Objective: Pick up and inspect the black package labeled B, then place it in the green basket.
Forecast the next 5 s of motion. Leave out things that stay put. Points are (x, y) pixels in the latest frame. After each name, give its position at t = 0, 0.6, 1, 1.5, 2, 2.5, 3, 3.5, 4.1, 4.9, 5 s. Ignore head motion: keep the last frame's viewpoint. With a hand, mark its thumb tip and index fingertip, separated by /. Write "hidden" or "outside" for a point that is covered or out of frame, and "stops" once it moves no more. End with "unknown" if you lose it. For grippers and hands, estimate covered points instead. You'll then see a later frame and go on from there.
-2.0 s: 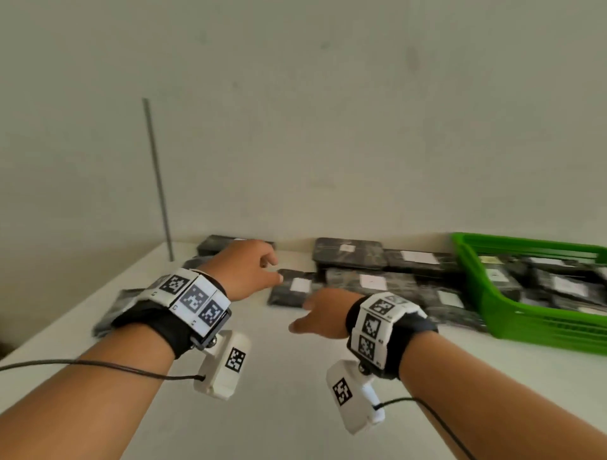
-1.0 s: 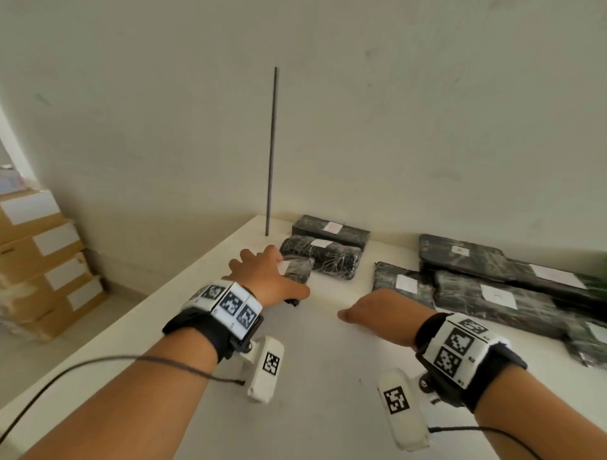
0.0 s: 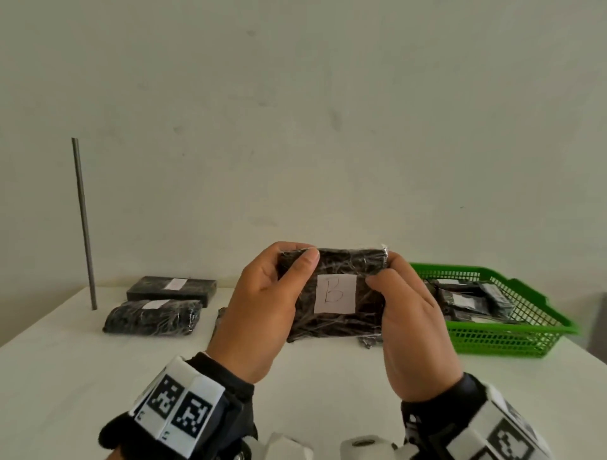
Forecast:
square black package labeled B: (335, 293) (325, 289) (355, 310) (399, 306) (387, 306) (372, 303) (353, 296) (361, 293) (356, 289) (355, 281) (355, 280)
left hand: (312, 254)/(321, 256) (322, 221)/(313, 244) (329, 220)/(325, 244) (335, 219)/(364, 252) (344, 220)/(351, 253) (338, 224)/(337, 237) (318, 240)/(314, 239) (319, 250)/(322, 230) (314, 251)/(316, 234) (302, 272)/(309, 223) (299, 266)/(277, 197)
right hand: (368, 276)/(354, 274) (342, 240)/(343, 245) (358, 238)/(353, 246) (435, 219)/(394, 244) (408, 224)/(373, 269) (356, 237)/(368, 259) (395, 234)/(370, 253) (388, 253)/(368, 239) (337, 273)/(358, 224) (396, 250)/(361, 246) (398, 252)/(362, 243)

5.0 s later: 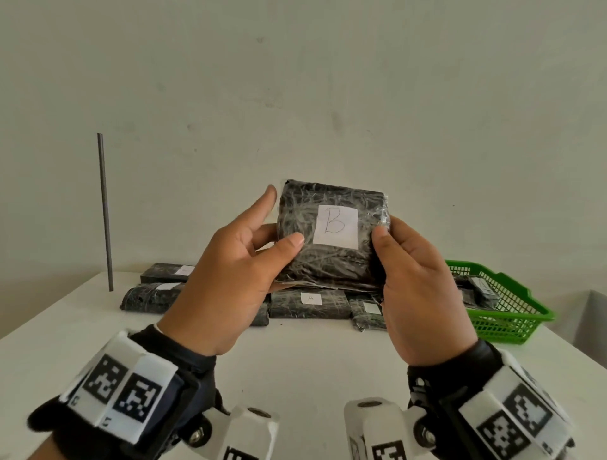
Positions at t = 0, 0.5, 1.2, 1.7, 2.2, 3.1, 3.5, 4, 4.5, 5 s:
square black package labeled B: (333, 234) (334, 230) (327, 236) (335, 261) (336, 259) (334, 257) (339, 256) (333, 258) (327, 254) (317, 251)
left hand: (295, 237)/(279, 184) (314, 239)/(275, 174) (302, 247)/(270, 193) (322, 264)/(321, 249) (313, 238)/(311, 268) (309, 228)/(309, 251) (334, 218)/(331, 241) (301, 201)/(320, 230) (308, 213)/(322, 226) (292, 213)/(311, 224)
right hand: (379, 231)/(348, 223) (336, 242)/(346, 209) (362, 252)/(341, 218) (368, 221)/(340, 234) (346, 242)/(357, 250) (370, 238)/(355, 245) (355, 233)/(358, 228) (371, 205)/(360, 243) (351, 206)/(347, 230) (341, 226)/(339, 217)

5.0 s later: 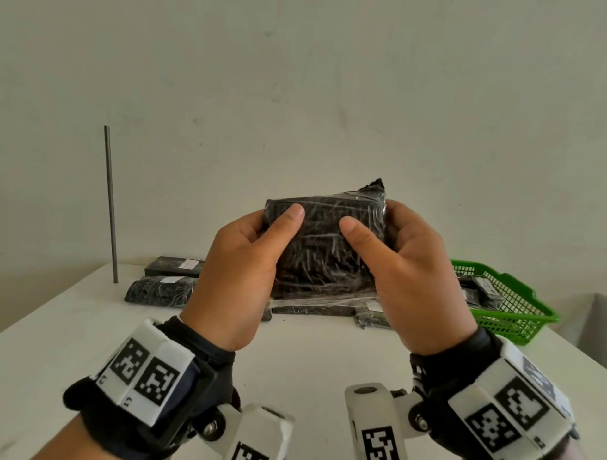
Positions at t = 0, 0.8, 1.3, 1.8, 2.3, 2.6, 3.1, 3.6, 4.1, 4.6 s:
square black package labeled B: (324, 247) (338, 241) (329, 241) (332, 246) (328, 274) (334, 251) (334, 257) (337, 256) (333, 262) (342, 260)
left hand: (300, 207)/(318, 219) (325, 240)/(330, 214) (300, 243)/(317, 226) (322, 257)/(323, 223) (301, 246)/(319, 256) (326, 226)/(322, 230) (307, 223)/(308, 244) (303, 223)/(327, 244) (318, 223)/(316, 247) (290, 235)/(317, 251)
right hand: (349, 222)/(347, 213) (340, 230)/(352, 207) (364, 234)/(348, 207) (347, 240)/(344, 217) (331, 304)/(323, 246) (335, 257)/(348, 246) (348, 233)/(357, 254) (380, 234)/(353, 247) (345, 233)/(346, 244) (351, 267)/(371, 245)

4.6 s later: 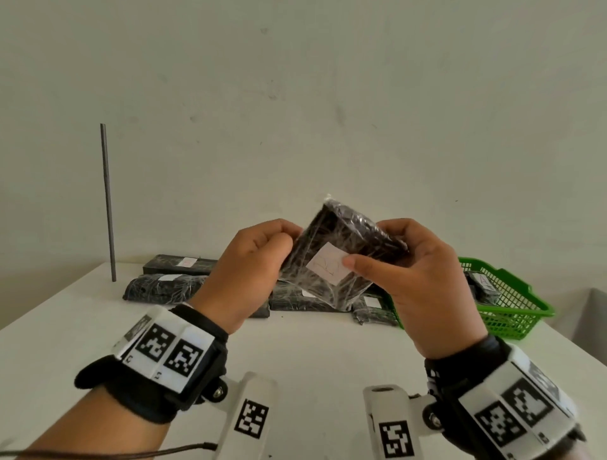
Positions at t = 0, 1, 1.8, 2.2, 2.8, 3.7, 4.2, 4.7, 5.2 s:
square black package labeled B: (338, 255) (335, 249) (325, 252) (323, 255) (321, 254) (334, 251) (325, 255) (317, 268) (282, 257)
left hand: (287, 231)/(313, 247) (321, 230)/(315, 247) (309, 227)/(303, 248) (322, 229)/(306, 249) (270, 222)/(295, 236) (326, 209)/(324, 239) (291, 205)/(307, 232) (285, 216)/(309, 238) (266, 224)/(266, 220)
right hand: (347, 262)/(367, 240) (349, 233)/(352, 232) (363, 240)/(341, 235) (342, 237)/(341, 229) (343, 253)/(356, 235) (343, 219)/(357, 225) (372, 221)/(353, 237) (328, 238)/(331, 234) (299, 275)/(297, 253)

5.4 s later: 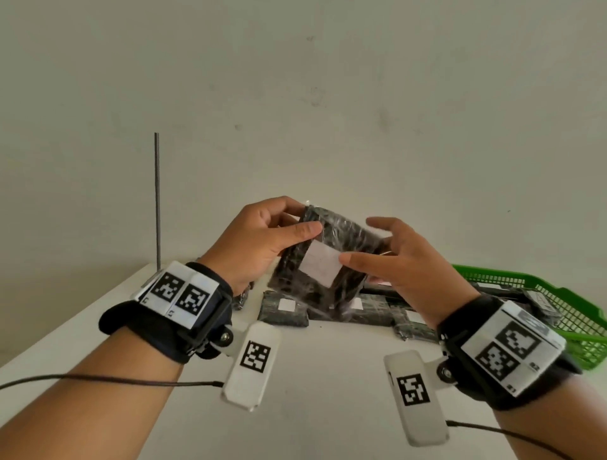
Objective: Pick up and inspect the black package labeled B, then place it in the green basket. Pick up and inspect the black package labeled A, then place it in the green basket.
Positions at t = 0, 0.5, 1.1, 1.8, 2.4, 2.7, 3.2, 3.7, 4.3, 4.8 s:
square black package labeled B: (324, 261) (291, 255) (281, 271) (264, 279) (274, 276) (274, 276) hidden hidden hidden hidden
long black package labeled A: (243, 296) (243, 296) (243, 296) (243, 296) (225, 237) (233, 220) (310, 243) (380, 223) (391, 237) (384, 246)
left hand: (321, 229)/(317, 222) (271, 236)/(267, 235) (257, 280)/(258, 267) (253, 284)/(251, 267) (218, 311)/(230, 283) (234, 305)/(233, 275) (317, 270)/(308, 227) (363, 200)/(347, 205) (373, 250)/(364, 243) (366, 236)/(362, 225)
right hand: (341, 256)/(359, 226) (301, 254)/(314, 256) (285, 263)/(288, 262) (273, 282)/(279, 280) (262, 292)/(270, 296) (262, 307)/(271, 309) (324, 248)/(330, 243) (408, 242)/(408, 232) (393, 249)/(391, 233) (416, 229)/(422, 213)

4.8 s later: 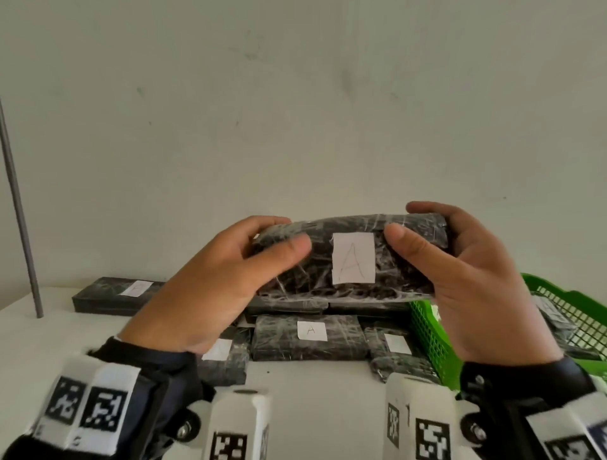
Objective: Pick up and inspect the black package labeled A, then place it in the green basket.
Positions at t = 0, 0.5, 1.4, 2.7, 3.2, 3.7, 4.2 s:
long black package labeled A: (347, 257) (337, 261) (338, 245) (340, 238) (338, 240) (335, 236) (339, 234)
left hand: (306, 249)/(306, 228) (312, 219)/(301, 224) (312, 227)/(296, 212) (306, 228)/(302, 211) (313, 227)/(303, 216) (304, 214)/(308, 219) (275, 224)/(294, 221)
right hand: (395, 233)/(404, 204) (348, 248)/(386, 223) (371, 226)/(406, 188) (381, 224)/(407, 186) (358, 236)/(409, 177) (395, 229)/(401, 189) (413, 220)/(397, 212)

